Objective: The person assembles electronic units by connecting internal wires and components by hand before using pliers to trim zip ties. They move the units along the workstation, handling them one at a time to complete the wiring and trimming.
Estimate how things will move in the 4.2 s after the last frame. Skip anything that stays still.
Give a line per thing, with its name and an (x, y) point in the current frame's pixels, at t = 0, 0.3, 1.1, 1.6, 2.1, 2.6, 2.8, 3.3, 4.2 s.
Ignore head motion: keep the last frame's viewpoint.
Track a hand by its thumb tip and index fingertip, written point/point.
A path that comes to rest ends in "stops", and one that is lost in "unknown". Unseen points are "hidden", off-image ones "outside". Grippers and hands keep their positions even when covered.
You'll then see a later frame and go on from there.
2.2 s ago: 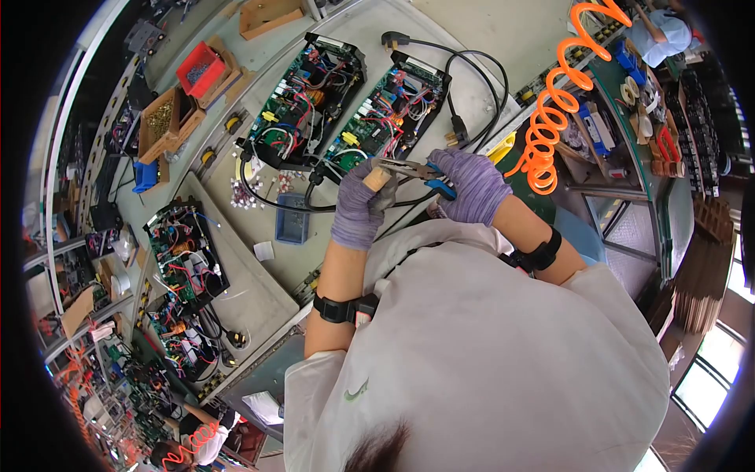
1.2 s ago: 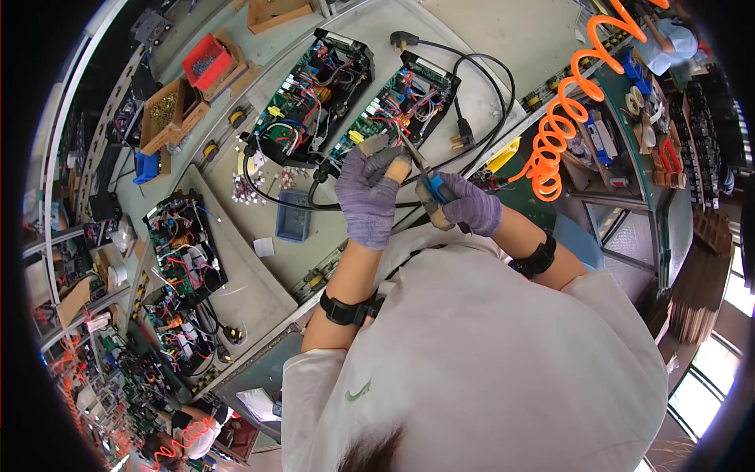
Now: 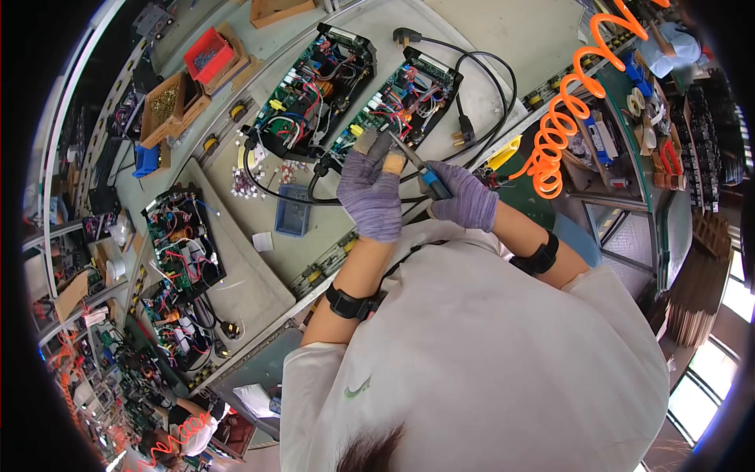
blue-handled needle-nose pliers: (425, 171) (423, 170) (433, 180) (439, 187) (441, 154) (436, 152) (442, 170) (433, 172) (439, 141)
left hand: (397, 152)/(374, 134) (390, 154)/(368, 141) (394, 163)/(369, 148) (393, 177)/(367, 159) (344, 263)/(346, 229) (297, 212)/(291, 203) (303, 200)/(299, 193) (292, 197)/(297, 197) (291, 212)/(289, 205)
right hand: (429, 207)/(421, 177) (429, 206)/(430, 171) (443, 210)/(438, 178) (458, 215)/(450, 189) (439, 198)/(430, 162) (415, 186)/(425, 162) (421, 195)/(431, 175) (410, 203)/(427, 180) (429, 176)/(437, 149)

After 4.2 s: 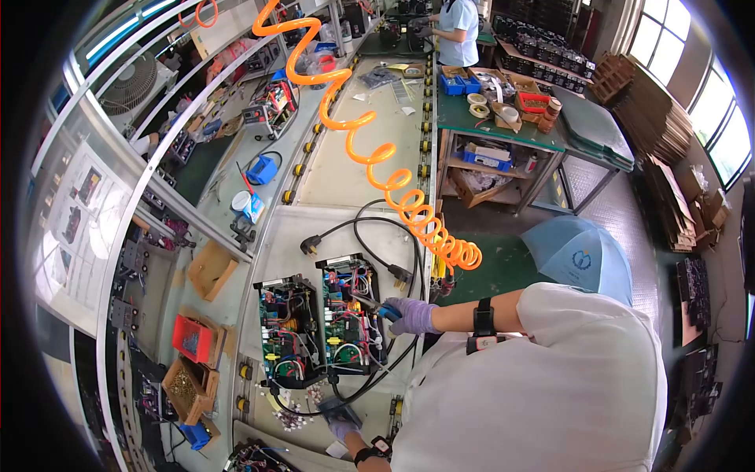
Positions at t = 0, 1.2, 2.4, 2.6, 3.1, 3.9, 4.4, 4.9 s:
blue-handled needle-nose pliers: (380, 308) (353, 348) (332, 366) (331, 371) (344, 386) (353, 379) (353, 378) (358, 374)
left hand: (339, 416)/(334, 413) (306, 396)/(298, 387) (336, 405)/(322, 407) (341, 403)/(329, 403) (348, 399)/(329, 397) (326, 407)/(319, 404) (330, 408)/(322, 404) (332, 407)/(324, 404)
right hand: (392, 334)/(384, 312) (376, 358)/(344, 335) (349, 390)/(332, 374) (347, 395)/(328, 369) (358, 391)/(330, 381) (370, 370)/(338, 364) (370, 365)/(339, 363) (374, 363)/(344, 361)

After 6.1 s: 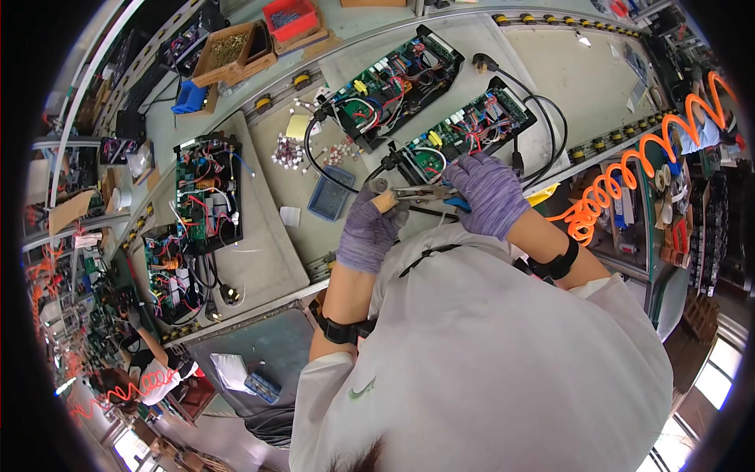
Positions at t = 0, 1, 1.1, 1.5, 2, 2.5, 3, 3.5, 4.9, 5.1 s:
blue-handled needle-nose pliers: (439, 192) (443, 191) (442, 191) (444, 192) (444, 194) (446, 190) (476, 160) (467, 130) (433, 149) (434, 150)
left hand: (388, 196)/(386, 185) (394, 195)/(391, 187) (394, 195)/(391, 187) (392, 193)/(393, 187) (394, 195)/(391, 187) (389, 176)/(386, 166) (391, 160)/(403, 136) (391, 101)/(399, 92) (410, 142)/(406, 118) (412, 141)/(407, 122)
right hand: (463, 204)/(450, 171) (465, 200)/(453, 165) (463, 200)/(452, 165) (461, 205)/(449, 169) (462, 205)/(451, 177) (456, 215)/(438, 196) (476, 191)/(459, 168) (467, 171)/(462, 153) (433, 178)/(421, 151) (434, 177)/(421, 149)

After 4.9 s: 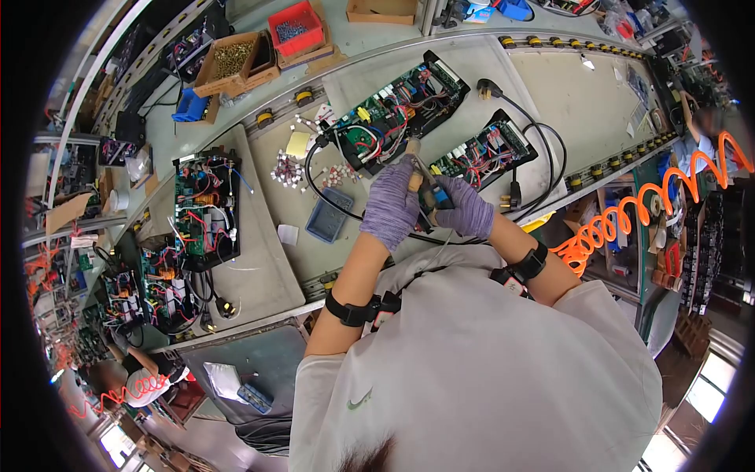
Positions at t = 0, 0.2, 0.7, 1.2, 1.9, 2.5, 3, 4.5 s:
left hand: (412, 180)/(409, 155) (414, 179)/(410, 158) (417, 172)/(400, 148) (404, 172)/(397, 159) (401, 169)/(389, 161) (404, 175)/(393, 163) (404, 170)/(397, 160) (409, 173)/(400, 162)
right hand: (433, 217)/(422, 188) (434, 215)/(422, 186) (428, 211)/(420, 184) (424, 211)/(421, 191) (425, 219)/(423, 196) (434, 213)/(425, 185) (437, 210)/(433, 182) (458, 205)/(451, 182)

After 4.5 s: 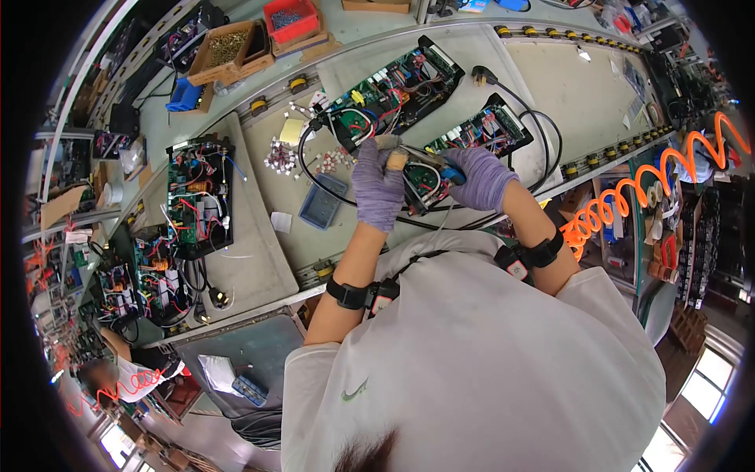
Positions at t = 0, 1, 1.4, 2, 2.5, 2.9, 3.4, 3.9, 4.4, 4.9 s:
blue-handled needle-nose pliers: (441, 166) (469, 167) (553, 158) (533, 130) (515, 137) (506, 138) (510, 136) (508, 134) (502, 141) (504, 140)
open electronic unit with power cord: (471, 144) (471, 144) (471, 144) (464, 151) (441, 160) (424, 169) stops
open electronic unit with power cord: (393, 98) (393, 98) (393, 98) (393, 98) (373, 104) (358, 109) (362, 109) (363, 107) (354, 112) (359, 114)
light gray conveyor pallet: (451, 109) (451, 109) (451, 109) (451, 109) (429, 122) (413, 128) (415, 126) (416, 122) (415, 126) (420, 130)
left hand: (403, 152)/(394, 141) (417, 151)/(408, 137) (383, 108)/(372, 93) (430, 202)/(392, 156) (411, 213)/(366, 156) (527, 348)/(554, 339) (494, 456)/(510, 466) outside (483, 327)/(500, 316) (455, 236)/(454, 225)
right hand: (453, 185)/(445, 163) (462, 197)/(454, 166) (533, 169)/(538, 160) (516, 144)/(523, 121) (504, 156)/(510, 135) (491, 154)/(499, 134) (497, 151)/(501, 140) (494, 148)/(498, 132) (492, 157)/(497, 136) (495, 161)/(500, 143)

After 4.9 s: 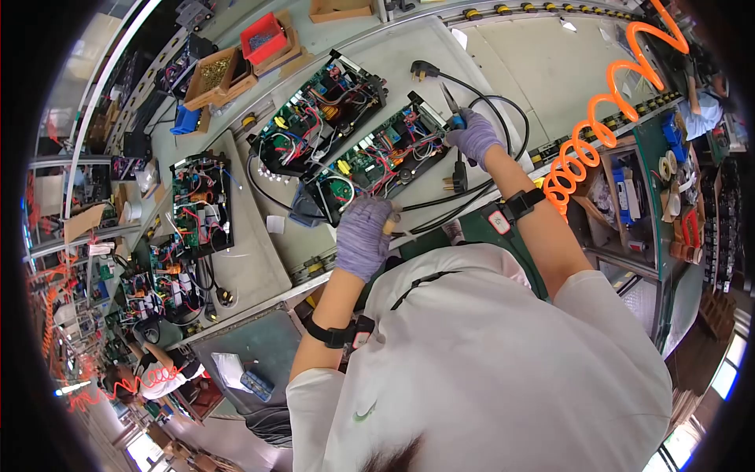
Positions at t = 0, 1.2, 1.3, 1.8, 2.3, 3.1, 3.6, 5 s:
left hand: (395, 216)/(394, 205) (427, 144)/(425, 137) (428, 140)/(426, 134) (432, 138)/(433, 130) stops
right hand: (447, 138)/(456, 120) (443, 119)/(448, 115) stops

